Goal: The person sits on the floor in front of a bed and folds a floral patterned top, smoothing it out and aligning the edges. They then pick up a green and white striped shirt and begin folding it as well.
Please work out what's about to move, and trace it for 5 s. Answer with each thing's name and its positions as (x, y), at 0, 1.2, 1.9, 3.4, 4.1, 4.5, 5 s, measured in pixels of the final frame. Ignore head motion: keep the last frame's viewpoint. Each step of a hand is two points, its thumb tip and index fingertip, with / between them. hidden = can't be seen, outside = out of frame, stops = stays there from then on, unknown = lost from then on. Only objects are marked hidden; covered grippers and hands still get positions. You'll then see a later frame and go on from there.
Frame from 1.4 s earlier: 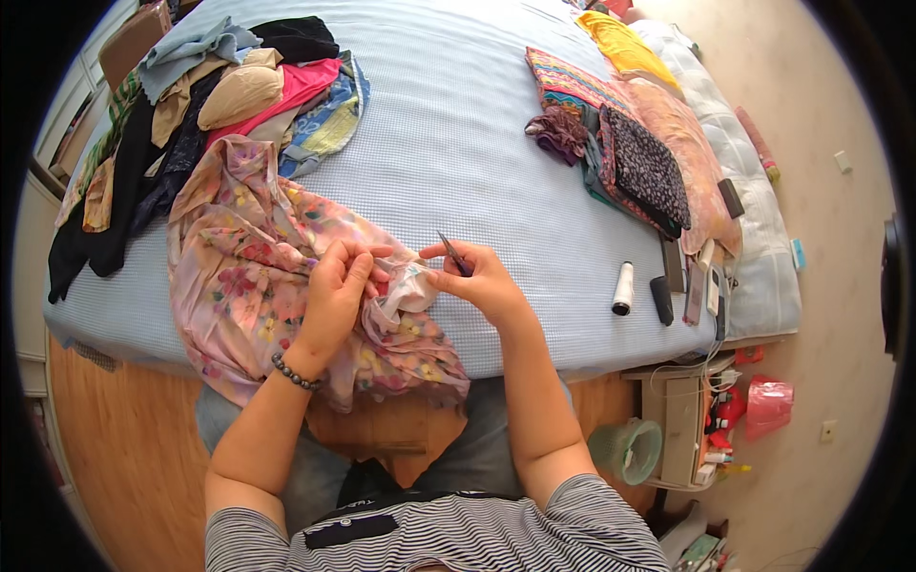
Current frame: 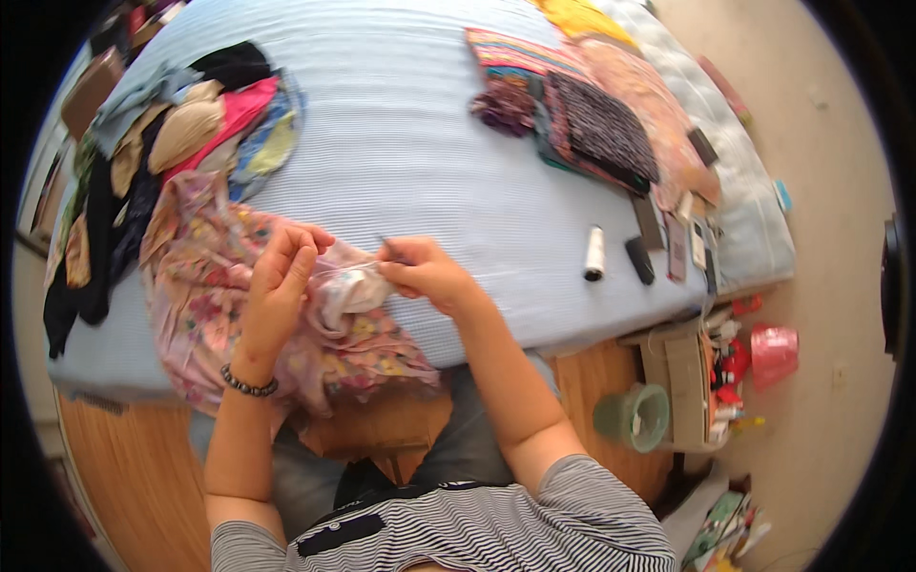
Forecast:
pink floral top: (243, 293) (278, 300) (252, 322) (246, 318) stops
purple thread snips: (394, 253) hidden (400, 232) (388, 244) (380, 273) (383, 273) (422, 209)
left hand: (309, 244)/(319, 249) (612, 261)/(633, 231) (349, 280)/(348, 264) (355, 276)/(358, 275) (345, 271)/(347, 264) (350, 269)/(352, 262) (349, 263)/(354, 256)
right hand: (380, 269)/(378, 272) (354, 257)/(347, 252) (392, 256)/(385, 254) (377, 260)/(374, 262) (358, 277)/(363, 277) (362, 275)/(367, 274) (423, 217)/(417, 220)

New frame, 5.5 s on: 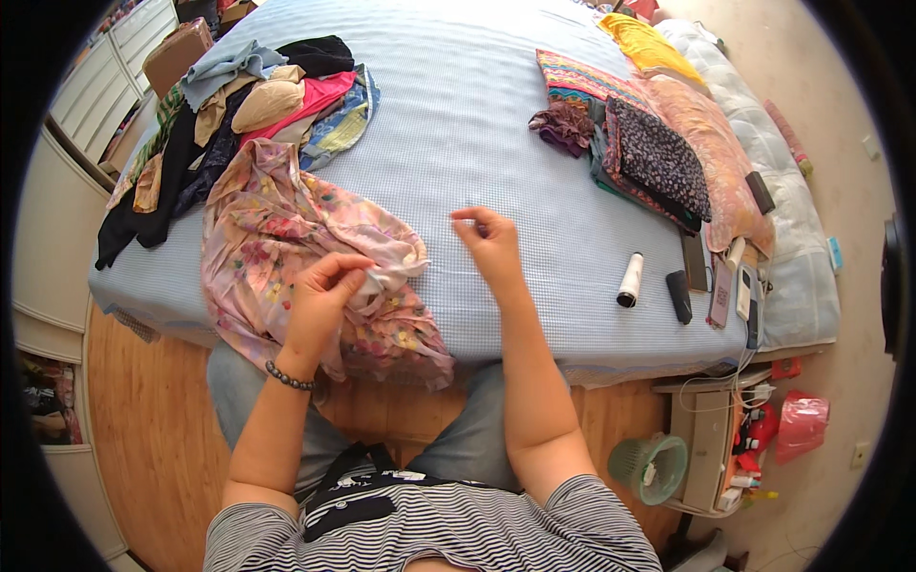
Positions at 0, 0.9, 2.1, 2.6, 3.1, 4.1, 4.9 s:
pink floral top: (293, 255) (315, 263) (324, 251) (332, 250) stops
purple thread snips: (479, 227) (655, 269) (640, 295) (644, 309) stops
phone with pink QR code screen: (720, 292) (720, 292) (720, 292) (720, 292) (715, 298) (701, 330) (702, 332)
left hand: (361, 274)/(368, 265) (379, 302)/(385, 298) (362, 300)/(363, 294) stops
right hand: (451, 227)/(451, 219) (641, 259)/(637, 265) (634, 303)/(652, 293) (702, 320)/(724, 322) (697, 307)/(726, 315) (678, 336)/(710, 349) (678, 339)/(711, 352)

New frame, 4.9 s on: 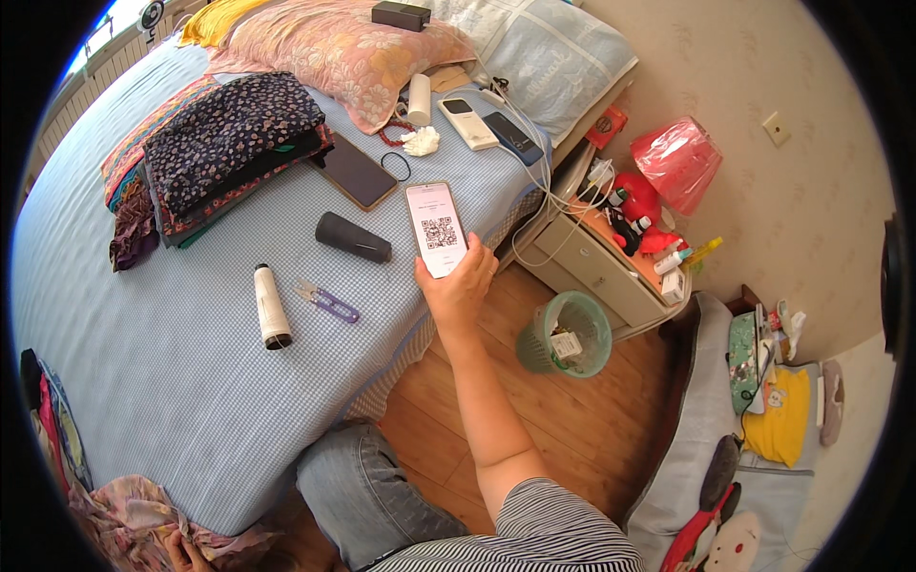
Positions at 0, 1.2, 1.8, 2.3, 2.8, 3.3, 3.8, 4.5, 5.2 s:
pink floral top: (143, 526) (138, 530) (142, 532) (141, 533) (140, 533) (143, 533) (140, 537) (152, 550) (152, 550)
phone with pink QR code screen: (438, 229) (448, 201) (448, 201) (448, 201) (448, 201) (448, 201) (444, 198) (312, 296) (256, 375)
dark smartphone: (356, 172) (352, 170) (380, 237) stops
black hair tie: (395, 167) (395, 167) (395, 167) (395, 167) (420, 190) (334, 182) (332, 205) stops
left hand: (188, 538)/(181, 530) (186, 538)/(184, 531) (183, 536)/(182, 531) (187, 536)/(181, 529) (187, 536)/(182, 528) (185, 538)/(183, 533) (181, 533)/(180, 527) (213, 440)/(221, 408) (219, 377)/(249, 344)
right hand: (424, 261)/(475, 234) (354, 204)/(384, 166) (374, 273)/(411, 246) (370, 273)/(415, 244) (414, 212)/(420, 211) (450, 196)/(477, 179) (432, 227)/(474, 216) (311, 347)/(366, 297) (260, 336)/(225, 308)

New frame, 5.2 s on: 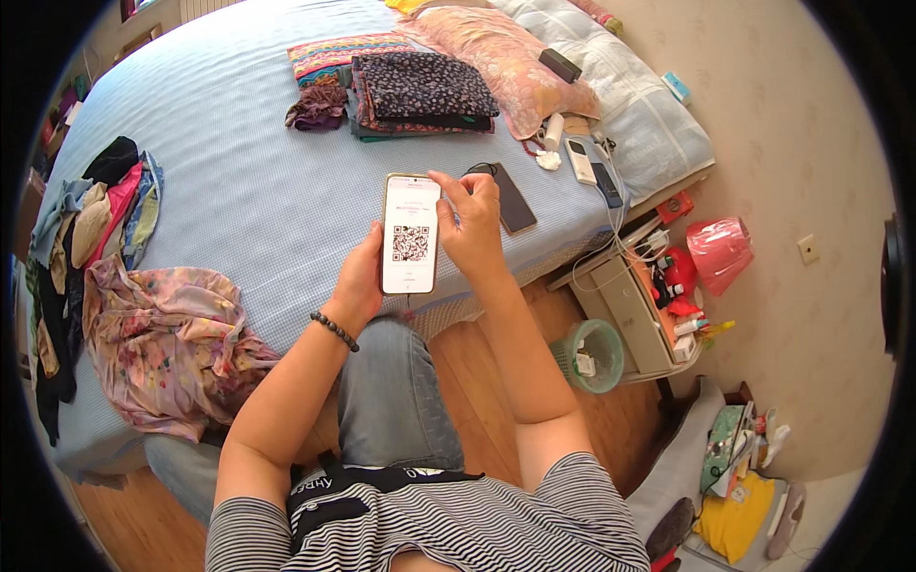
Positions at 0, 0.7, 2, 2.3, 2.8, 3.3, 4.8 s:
phone with pink QR code screen: (409, 233) (410, 230) (558, 209) stops
left hand: (375, 224)/(408, 216) (375, 220)/(408, 217) (337, 282)/(334, 257) (328, 295)/(326, 264) stops
right hand: (443, 204)/(437, 176) (440, 293)/(437, 298) (568, 244)/(565, 234) (578, 230)/(576, 226) (485, 215)/(517, 191) (488, 214)/(528, 193) (493, 217)/(540, 206)

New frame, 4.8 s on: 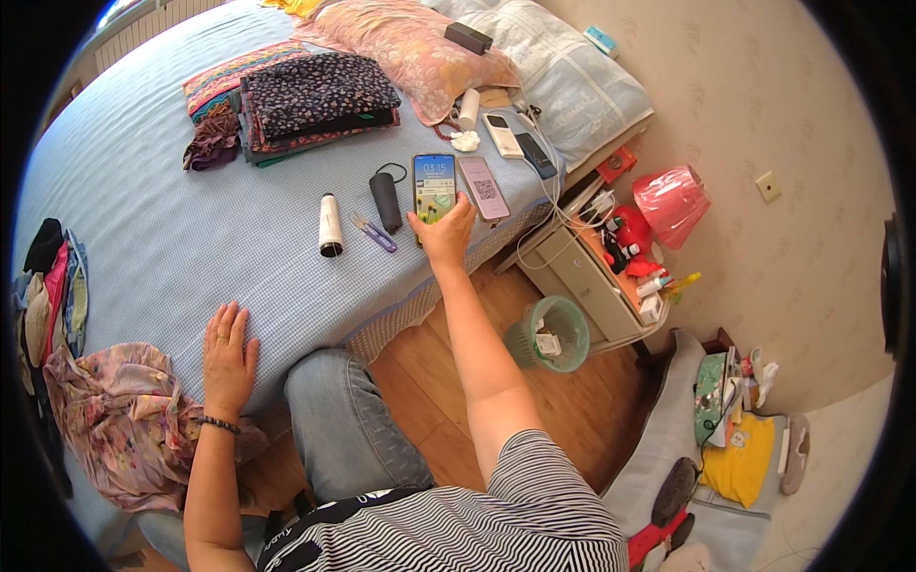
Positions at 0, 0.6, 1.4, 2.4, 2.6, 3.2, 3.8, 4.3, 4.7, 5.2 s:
pink floral top: (129, 422) (129, 422) (122, 434) (139, 430) (146, 475) (166, 458) (147, 449) (145, 464) (138, 479) (145, 473)
left hand: (251, 340)/(242, 311) (253, 340)/(243, 311) (152, 473)/(150, 465) (128, 553)/(126, 548) unknown
right hand: (414, 215)/(463, 193) (426, 196)/(466, 172) (197, 402)/(188, 378) (252, 405)/(256, 398) (241, 408)/(231, 400) (311, 475)/(304, 451) (207, 334)/(214, 339) (226, 535)/(205, 514) (262, 418)/(251, 415) (251, 506)/(226, 493)

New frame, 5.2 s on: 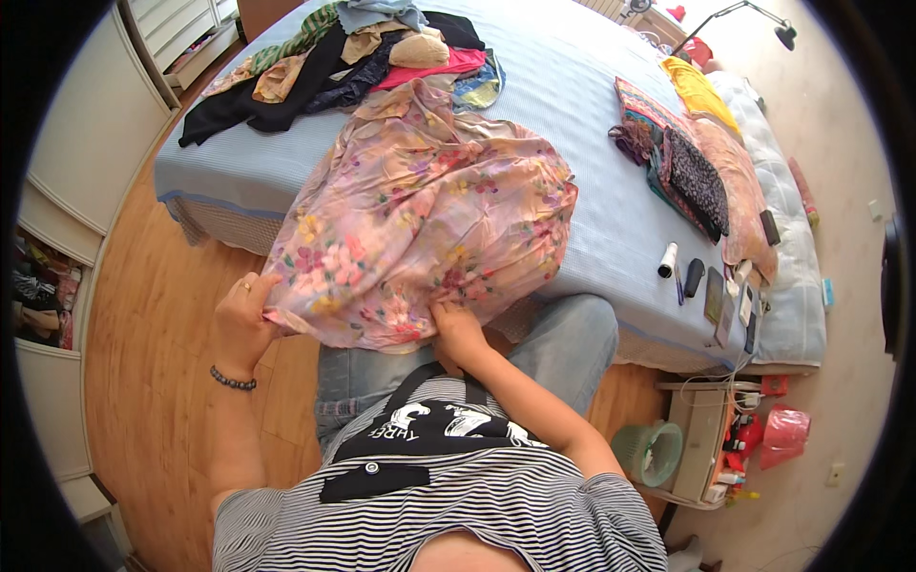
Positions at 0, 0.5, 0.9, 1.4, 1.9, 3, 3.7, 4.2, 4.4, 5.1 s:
pink floral top: (422, 222) (443, 232) (443, 240) (434, 236) (446, 239) (457, 248) (470, 248) (472, 238) (473, 239) (487, 239)
left hand: (265, 300)/(268, 281) (215, 308)/(215, 301) (341, 317)/(334, 280) (343, 316)/(342, 295) (331, 252)/(341, 259) (295, 240)/(306, 236) (332, 232)/(330, 219) (589, 302)/(602, 288) (577, 326)/(583, 316) (585, 341)/(582, 336)
right hand: (436, 334)/(434, 306) (632, 323)/(636, 309) (646, 318)/(646, 304) (630, 335)/(639, 321) (618, 331)/(614, 329) (641, 338)/(626, 333) (627, 334)/(620, 333) (649, 322)/(642, 316) (633, 328)/(626, 322) (628, 329)/(621, 325)

